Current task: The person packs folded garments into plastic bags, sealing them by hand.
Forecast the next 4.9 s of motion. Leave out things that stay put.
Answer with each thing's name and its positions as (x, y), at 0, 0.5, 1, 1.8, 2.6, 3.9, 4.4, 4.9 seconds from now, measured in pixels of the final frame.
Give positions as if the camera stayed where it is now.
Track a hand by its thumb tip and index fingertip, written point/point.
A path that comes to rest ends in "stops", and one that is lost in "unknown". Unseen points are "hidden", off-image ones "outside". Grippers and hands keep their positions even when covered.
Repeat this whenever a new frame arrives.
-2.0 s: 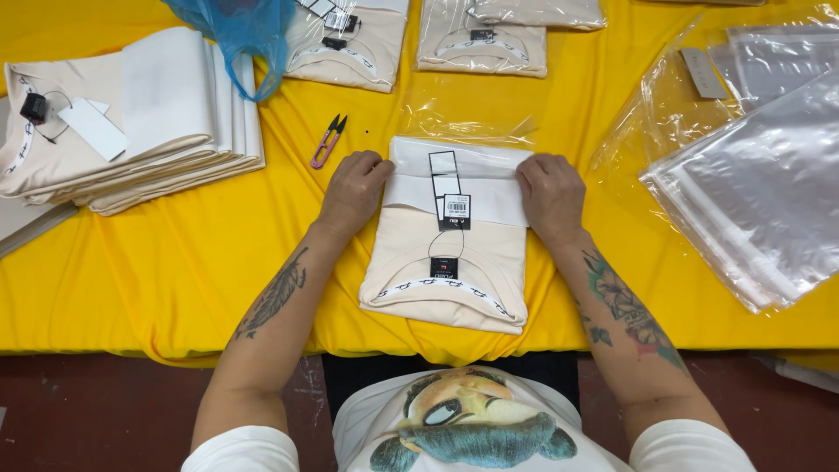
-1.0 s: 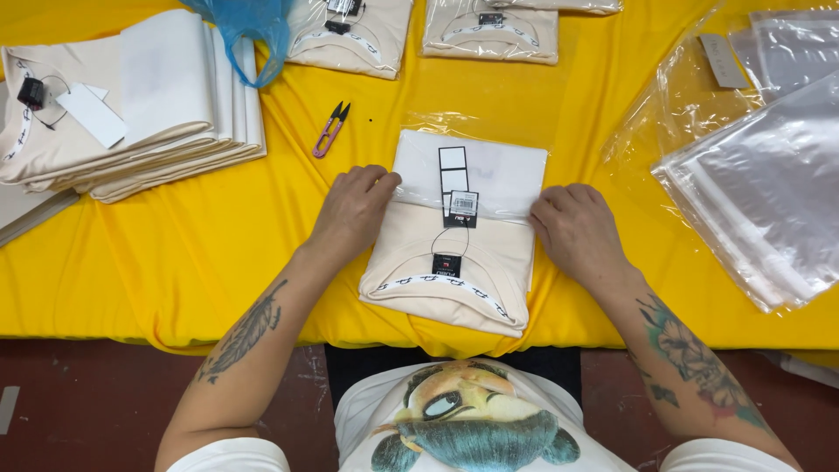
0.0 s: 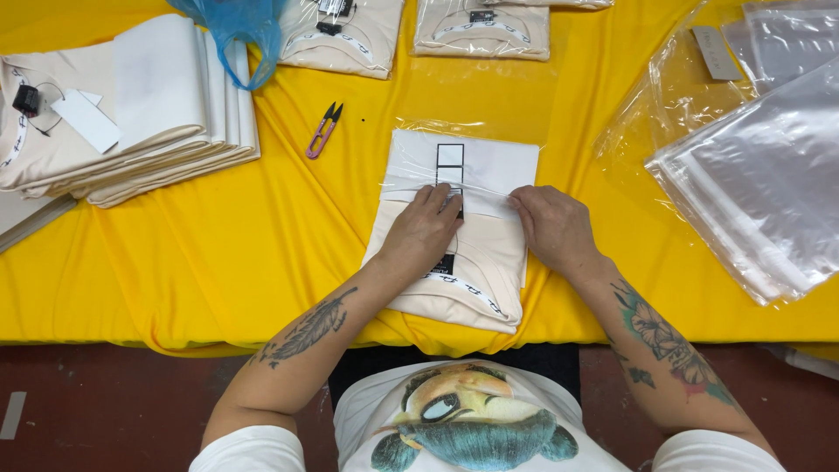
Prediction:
folded cream T-shirt with white paper and barcode tags: (454, 228) (454, 227) (453, 229) (450, 210) (443, 205) (449, 206) (469, 198) (470, 201)
clear plastic garment bag: (472, 128) (467, 127) (461, 129) (461, 129) (461, 129) (479, 123) (499, 116) (489, 139)
left hand: (460, 219)/(462, 198) (433, 197)/(438, 181) (400, 311)/(409, 288) (433, 283)/(437, 274) (430, 305)/(433, 282) (437, 263)/(428, 250) (454, 267)/(444, 248) (449, 266)/(447, 240)
right hand: (514, 199)/(514, 200) (488, 200)/(491, 197) (479, 259)/(480, 233) (481, 308)/(484, 305) (466, 299)/(469, 276) (480, 207)/(484, 201) (450, 185)/(449, 177) (403, 226)/(401, 219)

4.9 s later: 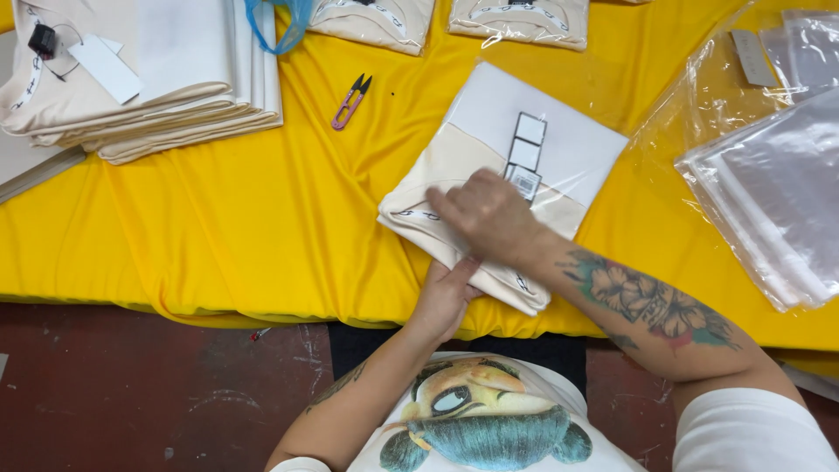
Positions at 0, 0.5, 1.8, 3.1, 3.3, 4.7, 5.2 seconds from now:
folded cream T-shirt with white paper and barcode tags: (501, 185) (484, 152) (481, 180) (519, 179) (505, 167) (483, 126) (494, 160)
clear plastic garment bag: (537, 118) (511, 99) (532, 126) (575, 131) (558, 126) (505, 102) (515, 122)
left hand: (475, 249)/(472, 224) (469, 221)/(463, 193) (462, 230)/(477, 221) (485, 210)/(505, 212) (473, 218)/(488, 226) (521, 157)/(516, 174) (437, 170)/(445, 165)
right hand: (435, 204)/(433, 196) (438, 245)/(439, 214) (480, 232)/(487, 236) (485, 235)/(487, 233) (458, 247)/(472, 244) (553, 189)/(540, 174) (532, 202)/(534, 189)

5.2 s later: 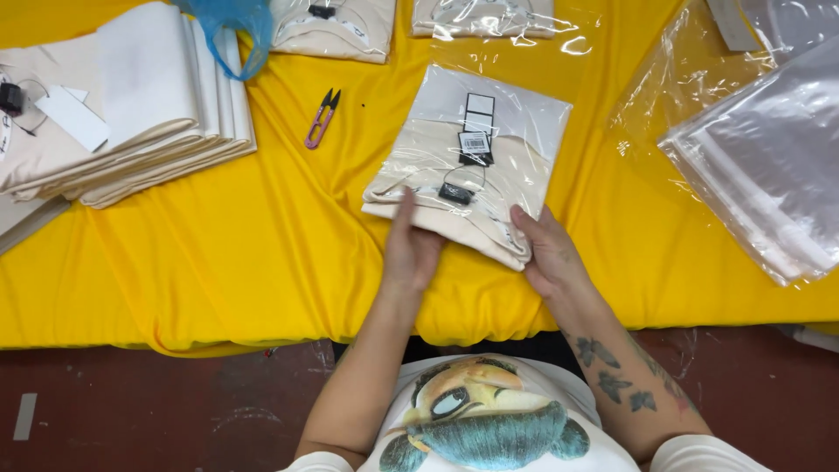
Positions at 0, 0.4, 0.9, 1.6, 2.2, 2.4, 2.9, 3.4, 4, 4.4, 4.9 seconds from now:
folded cream T-shirt with white paper and barcode tags: (468, 164) (476, 171) (486, 159) (481, 162) (470, 165) (449, 163) (406, 100) (444, 151) (457, 156) (453, 130) (452, 129)
clear plastic garment bag: (482, 125) (489, 126) (494, 123) (480, 159) (467, 176) (446, 177) (404, 120) (444, 179) (456, 178) (453, 156) (451, 154)
left hand: (409, 182)/(421, 174) (385, 180)/(357, 158) (448, 240)/(435, 214) (449, 234)/(451, 218) (406, 206)/(432, 199) (388, 192)/(426, 195) (439, 147)/(414, 115) (483, 245)/(494, 231) (416, 254)/(418, 231) (420, 248)/(426, 233) (436, 216)/(437, 211)
right hand: (511, 202)/(515, 187) (494, 237)/(557, 181) (473, 215)/(454, 188) (441, 266)/(418, 244) (426, 312)/(397, 292) (429, 326)/(386, 316) (400, 370)/(373, 360) (461, 200)/(453, 173) (418, 207)/(419, 166) (430, 179)/(415, 158) (433, 172)/(417, 152)

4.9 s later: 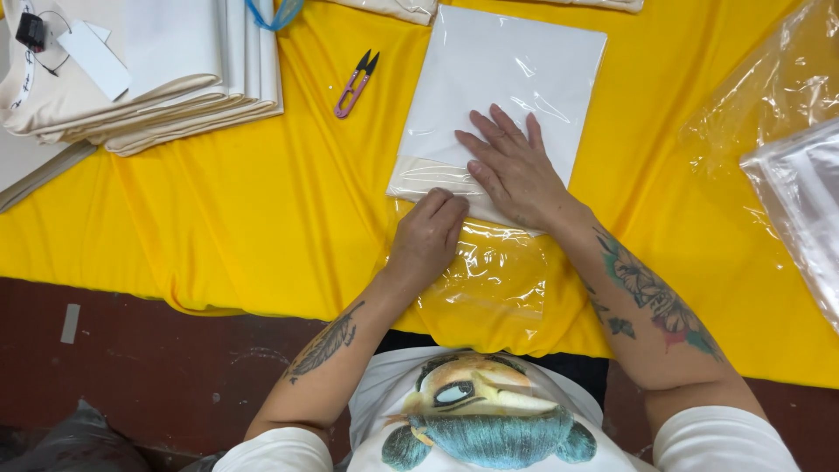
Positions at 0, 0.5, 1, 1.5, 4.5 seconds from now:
left hand: (465, 211)/(468, 204) (312, 228)/(306, 197) (406, 278)/(414, 264) (418, 272)/(422, 267) (479, 136)/(482, 106)
right hand: (470, 163)/(455, 135) (432, 218)/(448, 152) (427, 217)/(421, 165) (427, 218)/(421, 165) (557, 256)/(558, 200)

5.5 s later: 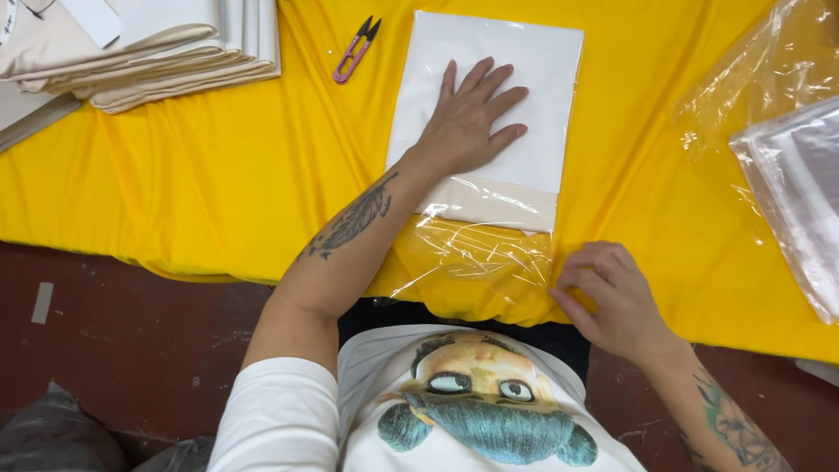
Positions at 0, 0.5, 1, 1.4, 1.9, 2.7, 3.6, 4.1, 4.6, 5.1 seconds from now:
clear plastic garment bag: (481, 147) (483, 143) (486, 147) (481, 145) (479, 142) (484, 146) (487, 123) (491, 126) (491, 124) (498, 121)
left hand: (520, 123)/(523, 92) (507, 105)/(510, 93) (506, 101)/(516, 90) (528, 199)/(541, 184) (568, 87)/(571, 75) (380, 231)/(401, 219) (397, 178)/(403, 179) (398, 188)/(391, 176) (525, 215)/(536, 173) (483, 162)/(479, 123)
right hand: (549, 293)/(555, 282) (514, 300)/(514, 289) (544, 315)/(564, 297) (513, 282)/(504, 237) (515, 283)/(509, 233) (557, 254)/(531, 230) (581, 165)/(570, 187) (584, 163)/(578, 178) (578, 165)/(574, 180) (587, 167)/(585, 175)

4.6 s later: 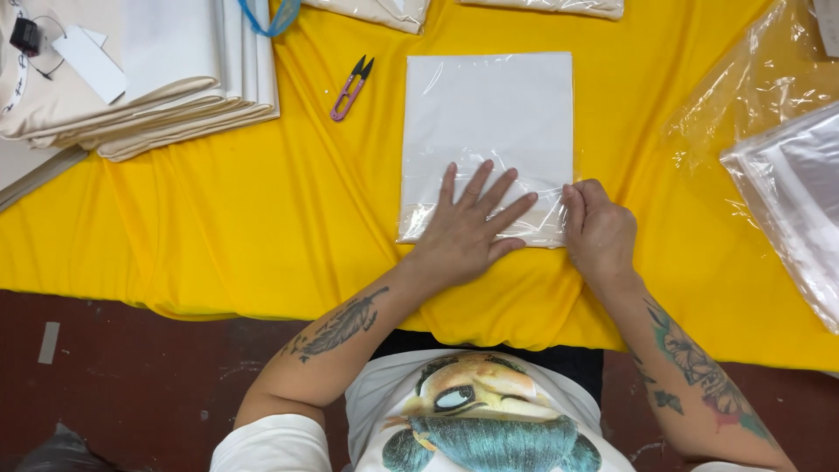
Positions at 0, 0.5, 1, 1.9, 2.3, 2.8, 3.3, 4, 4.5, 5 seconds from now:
folded cream T-shirt with white paper and barcode tags: (486, 149) (493, 144) (495, 144) (401, 22) outside outside outside outside outside hidden
clear plastic garment bag: (486, 151) (493, 147) (495, 145) (401, 22) outside outside outside outside outside hidden
folded cream T-shirt with white paper and white tags: (105, 52) (105, 52) (105, 52) (105, 52) (105, 52) (105, 52) (130, 33) (113, 47) (334, 190) (435, 229)
left hand: (526, 242)/(534, 199) (482, 192)/(475, 153) (475, 189)/(466, 150) (406, 106)/(398, 87) outside (236, 49)/outside (63, 103)/(24, 100) (50, 125)/(40, 119) (232, 233)/(230, 206) (361, 260)/(369, 245)
right hand: (574, 188)/(572, 202) (584, 189)/(582, 196) (469, 233)/(477, 178) (517, 126)/(525, 91) (503, 137)/(498, 129) (505, 133)/(497, 126) (386, 120)/(376, 114) (202, 68)/(226, 47) (423, 215)/(422, 176) (544, 252)/(562, 209)

